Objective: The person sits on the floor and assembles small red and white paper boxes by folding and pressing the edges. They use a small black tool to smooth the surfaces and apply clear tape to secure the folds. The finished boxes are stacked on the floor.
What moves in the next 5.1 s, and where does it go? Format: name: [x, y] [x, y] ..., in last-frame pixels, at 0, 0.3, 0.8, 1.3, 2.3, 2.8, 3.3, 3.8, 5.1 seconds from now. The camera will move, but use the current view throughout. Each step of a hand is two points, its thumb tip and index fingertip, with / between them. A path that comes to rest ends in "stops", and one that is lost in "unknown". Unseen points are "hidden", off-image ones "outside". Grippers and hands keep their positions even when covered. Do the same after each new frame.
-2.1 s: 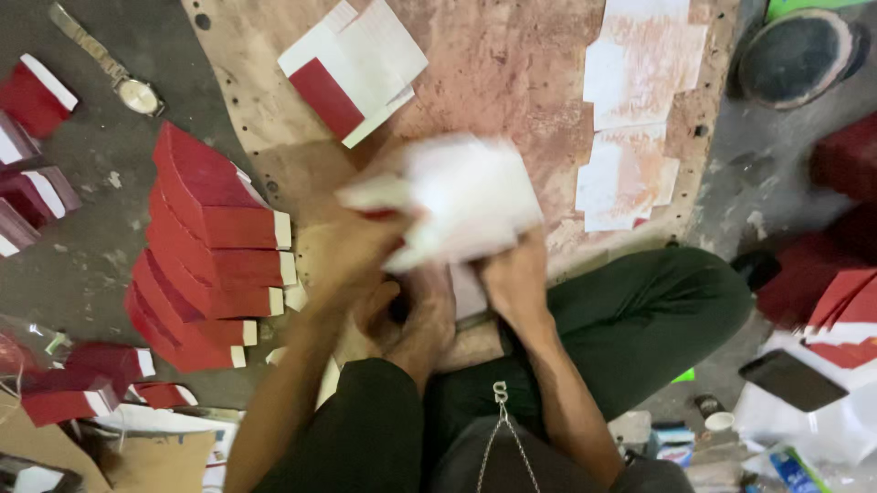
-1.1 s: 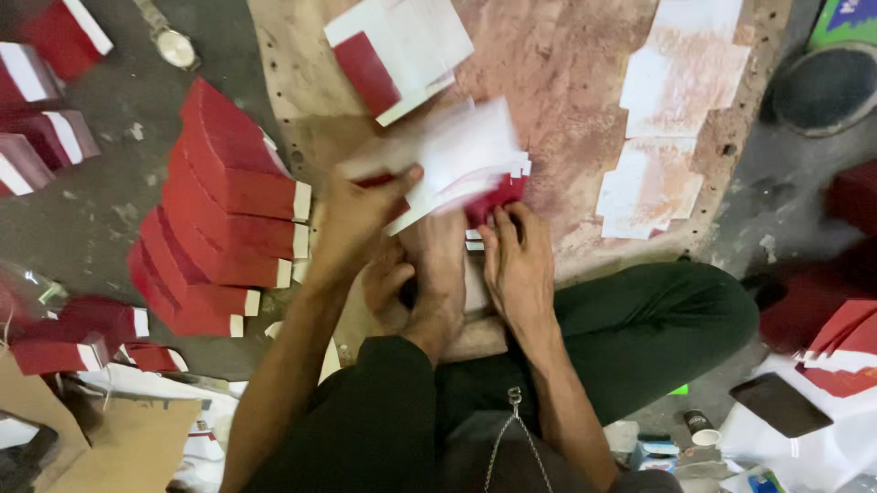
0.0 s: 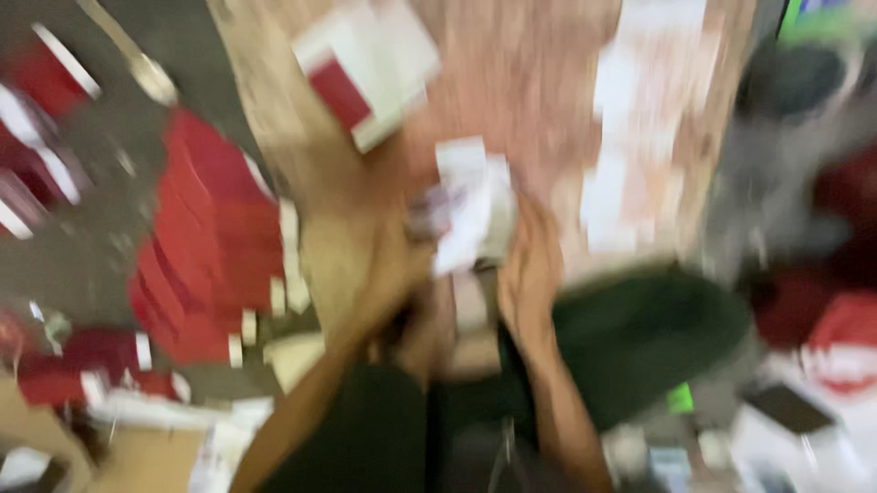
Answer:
bunch of red and white paper box blanks: [463, 223] [462, 213] [453, 205] [446, 197] [467, 231] [467, 225] [466, 245] [465, 264] [447, 172]
left hand: [447, 244]/[446, 211] [450, 231]/[447, 199] [445, 240]/[441, 211] [414, 219]/[410, 182] [434, 270]/[427, 237] [441, 268]/[436, 238] [450, 267]/[446, 235] [436, 256]/[441, 246] [446, 258]/[437, 228]
right hand: [498, 228]/[501, 207] [507, 224]/[506, 203] [511, 247]/[516, 222] [512, 256]/[524, 232] [498, 260]/[498, 237] [510, 261]/[506, 238] [516, 252]/[508, 227] [509, 258]/[504, 250] [497, 246]/[497, 230]

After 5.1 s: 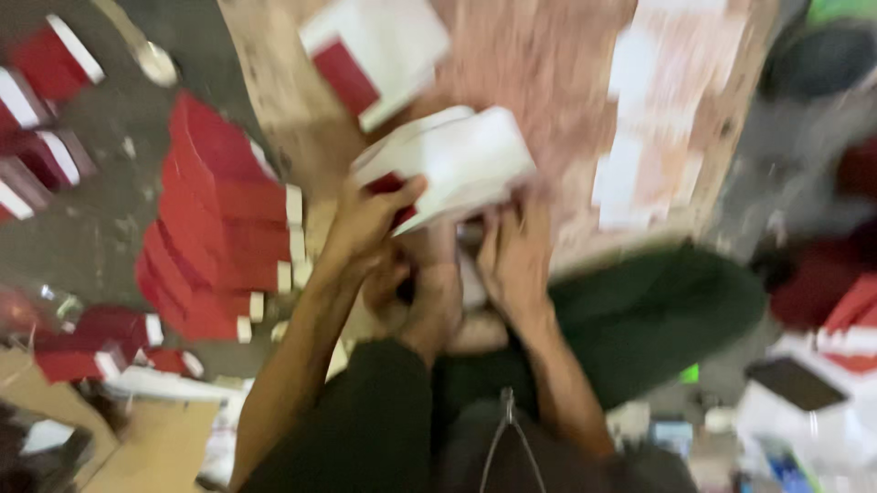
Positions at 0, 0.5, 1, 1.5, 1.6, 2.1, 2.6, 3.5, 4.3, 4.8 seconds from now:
bunch of red and white paper box blanks: [445, 167] [460, 182] [460, 204] [451, 248] [437, 229] [443, 198] [443, 175] [455, 243] [436, 182] [439, 183]
left hand: [445, 253]/[436, 224] [445, 256]/[433, 223] [446, 272]/[437, 248] [448, 276]/[442, 249] [444, 269]/[438, 244] [450, 263]/[438, 235] [447, 253]/[432, 227] [449, 251]/[424, 220] [455, 259]/[426, 227] [455, 264]/[433, 234]
right hand: [496, 241]/[496, 225] [496, 239]/[501, 224] [498, 250]/[501, 235] [495, 261]/[494, 235] [489, 252]/[494, 229] [492, 257]/[494, 232] [491, 250]/[494, 229] [494, 256]/[503, 224] [486, 266]/[493, 240] [488, 265]/[494, 240]

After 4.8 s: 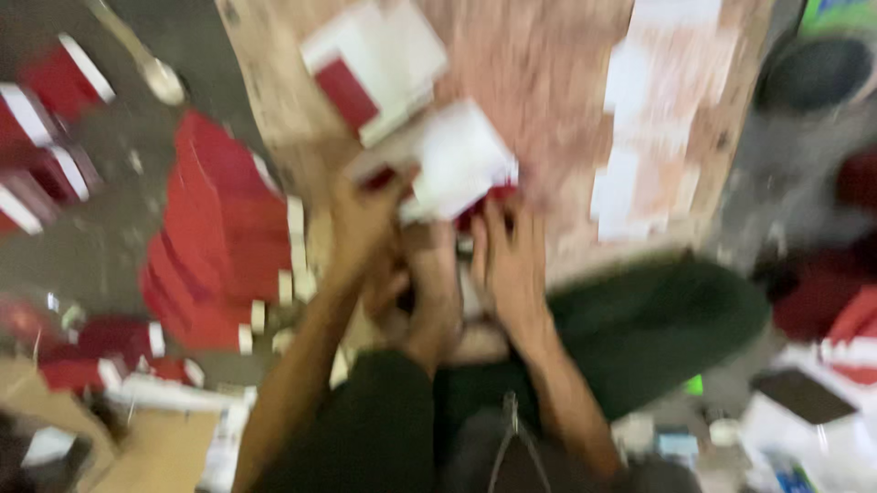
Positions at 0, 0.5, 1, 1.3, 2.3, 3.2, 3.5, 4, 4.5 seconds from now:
bunch of red and white paper box blanks: [438, 162] [436, 153] [437, 158] [436, 156] [461, 210] [433, 157] [430, 171] [439, 194] [458, 211]
left hand: [455, 244]/[433, 215] [454, 229]/[429, 198] [453, 235]/[431, 206] [449, 240]/[428, 212] [454, 222]/[428, 205] [448, 239]/[426, 213] [447, 235]/[428, 204] [451, 210]/[430, 192] [458, 206]/[445, 159]
right hand: [488, 244]/[495, 218] [486, 244]/[489, 215] [484, 247]/[489, 221] [484, 247]/[493, 224] [514, 230]/[524, 212] [480, 245]/[489, 219] [476, 239]/[486, 215] [475, 243]/[486, 217] [491, 233]/[486, 209]

